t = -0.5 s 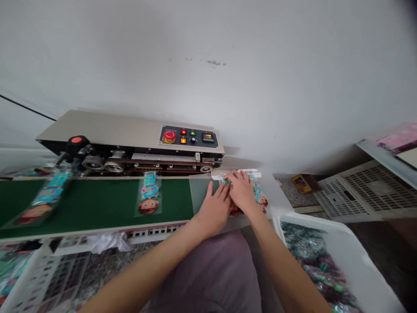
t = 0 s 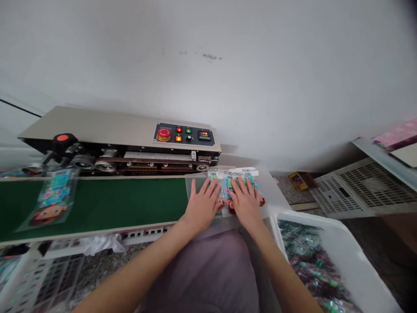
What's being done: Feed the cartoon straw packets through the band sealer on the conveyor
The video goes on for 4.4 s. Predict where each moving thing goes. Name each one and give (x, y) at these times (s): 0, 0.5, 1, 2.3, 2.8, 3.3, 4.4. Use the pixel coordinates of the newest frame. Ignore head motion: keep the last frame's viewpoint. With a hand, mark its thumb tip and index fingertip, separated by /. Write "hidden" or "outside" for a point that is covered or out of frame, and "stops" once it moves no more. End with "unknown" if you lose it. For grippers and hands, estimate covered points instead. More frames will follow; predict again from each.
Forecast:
blue cartoon straw packet: (215, 191) (164, 193) (164, 193) hidden hidden hidden hidden
blue cartoon straw packet: hidden (219, 191) (204, 190) hidden hidden hidden hidden
blue cartoon straw packet: hidden hidden hidden (215, 191) (171, 192) (93, 201) hidden
blue cartoon straw packet: hidden hidden hidden (240, 193) (217, 191) (206, 191) (5, 210)
blue cartoon straw packet: hidden hidden hidden hidden hidden (219, 194) (166, 190)
blue cartoon straw packet: hidden hidden hidden hidden (244, 184) (241, 185) (219, 188)
left hand: (223, 201)/(222, 187) (217, 197)/(217, 185) (212, 203)/(210, 186) (224, 201)/(226, 187) (208, 195)/(209, 183) (211, 201)/(213, 186) (179, 216)/(183, 196)
right hand: (232, 192)/(232, 181) (225, 190)/(226, 179) (218, 193)/(217, 180) (243, 194)/(242, 182) (223, 192)/(225, 181) (219, 191)/(222, 179) (218, 197)/(218, 183)

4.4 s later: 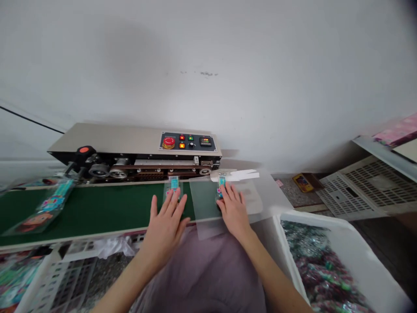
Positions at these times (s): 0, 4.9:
right hand: (221, 198)/(221, 185) outside

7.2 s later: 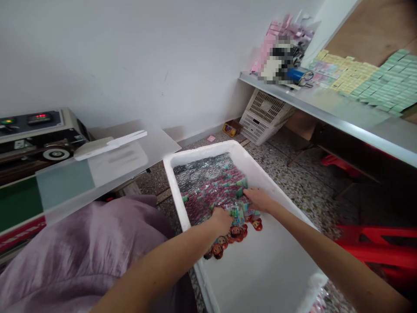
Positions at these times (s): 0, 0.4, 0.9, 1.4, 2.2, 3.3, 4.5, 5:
stack of red-haired cartoon straw packets: (242, 212) (242, 214) (247, 214) (242, 211) (225, 199) (130, 203) (19, 227) outside
left hand: (227, 228)/(231, 224) (228, 226)/(229, 226) (230, 217)/(235, 201) (243, 220)/(243, 191) (229, 210)/(222, 171) (125, 209)/(130, 188) outside/(30, 201) outside
right hand: (250, 208)/(243, 197) (247, 211)/(244, 204) (250, 212)/(244, 207) unknown

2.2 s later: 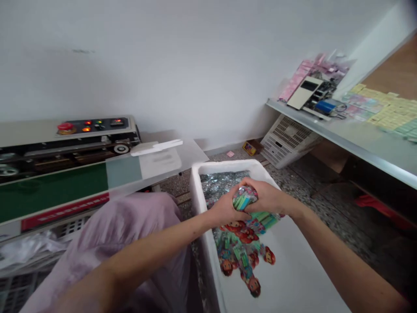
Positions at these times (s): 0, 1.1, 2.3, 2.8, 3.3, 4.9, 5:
stack of red-haired cartoon straw packets: (249, 211) (179, 195) (116, 194) (88, 208) (134, 180) (169, 149) (170, 152)
left hand: (251, 222)/(247, 186) (178, 199)/(178, 184) (107, 192)/(119, 179) (73, 209)/(92, 192) (111, 171)/(126, 165) (162, 151)/(164, 146) unknown
right hand: (246, 210)/(236, 191) (255, 246)/(259, 242) unknown

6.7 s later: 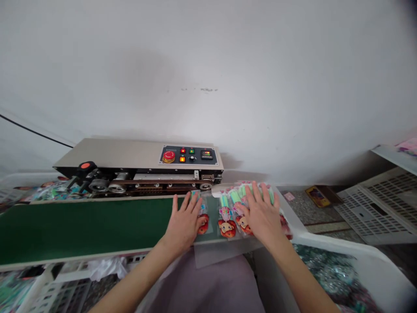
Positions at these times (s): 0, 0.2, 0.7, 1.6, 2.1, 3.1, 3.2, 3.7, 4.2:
red-haired cartoon straw packet: (202, 216) (172, 214) (172, 214) hidden hidden hidden hidden hidden hidden
red-haired cartoon straw packet: (226, 217) (226, 217) (222, 214) (161, 216) (161, 216) hidden hidden hidden hidden
red-haired cartoon straw packet: hidden hidden hidden (221, 215) (185, 208) (33, 216) (33, 216) hidden hidden
red-haired cartoon straw packet: hidden hidden hidden hidden (215, 213) (133, 217) (133, 217) (133, 217) hidden
red-haired cartoon straw packet: hidden hidden hidden hidden hidden (219, 209) (214, 210) (153, 217) (153, 217)
red-haired cartoon straw packet: hidden hidden hidden hidden hidden hidden (228, 213) (217, 213) (163, 216)
red-haired cartoon straw packet: hidden hidden hidden hidden hidden hidden hidden (234, 214) (222, 213)
left hand: (204, 215)/(204, 200) (214, 221)/(215, 206) (225, 220)/(222, 204) (232, 220)/(231, 203) (209, 217)/(207, 201) (233, 223)/(231, 203) (224, 223)/(223, 203) (225, 220)/(227, 204) (228, 221)/(229, 204)
right hand: (241, 203)/(245, 188) (240, 209)/(241, 197) (236, 209)/(234, 196) (243, 202)/(244, 191) (226, 209)/(225, 196) (235, 208)/(235, 196) (229, 209)/(229, 197) (232, 211)/(232, 199) (239, 209)/(240, 196)

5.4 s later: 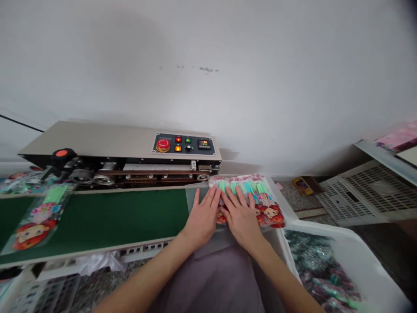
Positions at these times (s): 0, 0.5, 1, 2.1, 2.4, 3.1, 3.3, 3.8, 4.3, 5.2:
red-haired cartoon straw packet: (220, 203) (213, 204) (157, 209) hidden hidden hidden hidden hidden hidden hidden
red-haired cartoon straw packet: hidden (223, 206) (220, 206) (73, 216) (73, 216) hidden hidden hidden hidden hidden
red-haired cartoon straw packet: hidden hidden hidden (225, 206) (209, 204) (111, 214) hidden hidden hidden hidden
red-haired cartoon straw packet: hidden hidden hidden hidden hidden (191, 201) (73, 217) hidden hidden hidden
red-haired cartoon straw packet: hidden hidden hidden hidden hidden (213, 205) (165, 208) (165, 208) hidden hidden
red-haired cartoon straw packet: hidden hidden hidden hidden hidden hidden (216, 205) (166, 208) (166, 208) hidden
red-haired cartoon straw packet: hidden hidden hidden hidden hidden hidden hidden (224, 207) (213, 203) (83, 214)
left hand: (219, 208)/(223, 191) (215, 211)/(214, 194) (225, 211)/(225, 195) (228, 212)/(226, 196) (213, 214)/(216, 197) (208, 210)/(208, 193) (222, 214)/(224, 198) (222, 212)/(223, 196) (211, 212)/(219, 197) (217, 212)/(220, 199)
right hand: (226, 207)/(224, 192) (223, 208)/(219, 194) (238, 205)/(238, 192) (235, 202)/(236, 189) (216, 205)/(218, 190) (214, 206)/(217, 190) (231, 205)/(232, 191) (228, 201)/(226, 188) (230, 203)/(225, 191) (226, 201)/(228, 188)

